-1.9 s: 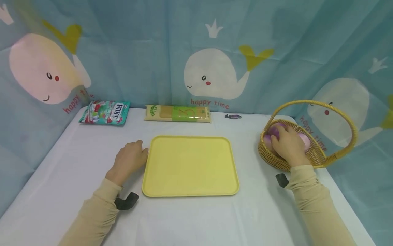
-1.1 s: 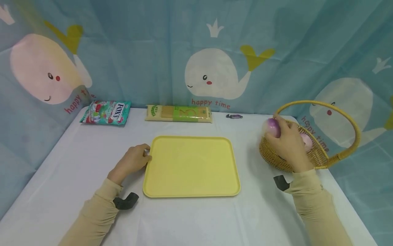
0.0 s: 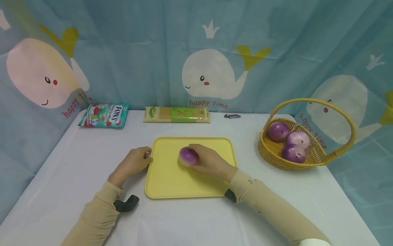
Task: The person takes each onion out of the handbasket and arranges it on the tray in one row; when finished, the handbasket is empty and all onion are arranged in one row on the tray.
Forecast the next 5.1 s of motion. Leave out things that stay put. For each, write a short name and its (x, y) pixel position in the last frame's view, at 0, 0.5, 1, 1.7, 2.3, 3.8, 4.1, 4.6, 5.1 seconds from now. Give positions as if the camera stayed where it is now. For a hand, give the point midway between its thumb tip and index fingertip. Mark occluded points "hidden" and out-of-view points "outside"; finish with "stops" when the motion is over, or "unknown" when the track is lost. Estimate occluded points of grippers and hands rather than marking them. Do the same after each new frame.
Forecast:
purple onion with a white underside: (189, 156) (161, 156) (156, 155) (158, 159) stops
dark purple onion with a pale patch: (294, 154) (294, 154) (294, 154) (289, 148) (284, 142) (177, 158) (168, 149) stops
pale lilac onion: (298, 141) (298, 141) (298, 141) (298, 141) (298, 141) (298, 141) (298, 141) (295, 145) (291, 138)
right hand: (184, 158) (160, 157) (154, 156) (278, 140) (280, 139) (194, 146) (264, 129) (295, 142) (290, 136)

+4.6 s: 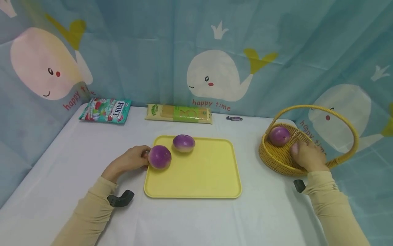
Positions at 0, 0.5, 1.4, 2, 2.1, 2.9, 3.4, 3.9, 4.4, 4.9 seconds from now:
pale lilac onion: (298, 150) (295, 142) (212, 147) (199, 150) (199, 150) (202, 149) stops
purple onion: (279, 136) (279, 136) (279, 136) (279, 136) (279, 136) (279, 136) (279, 136) (280, 136) (279, 135) (229, 151)
right hand: (296, 146) (293, 141) (208, 148) (194, 149) (193, 149) (268, 129) (276, 128) (276, 135) (273, 133) (224, 149)

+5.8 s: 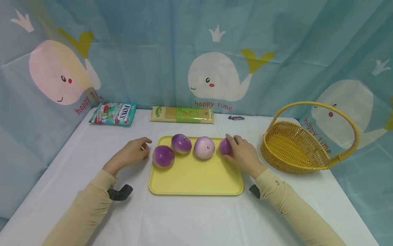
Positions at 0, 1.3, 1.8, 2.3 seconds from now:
dark purple onion with a pale patch: (181, 143) (185, 148) stops
left hand: (145, 148) (177, 144) (164, 150) (161, 151)
right hand: (221, 146) (200, 147) (216, 142) (222, 148)

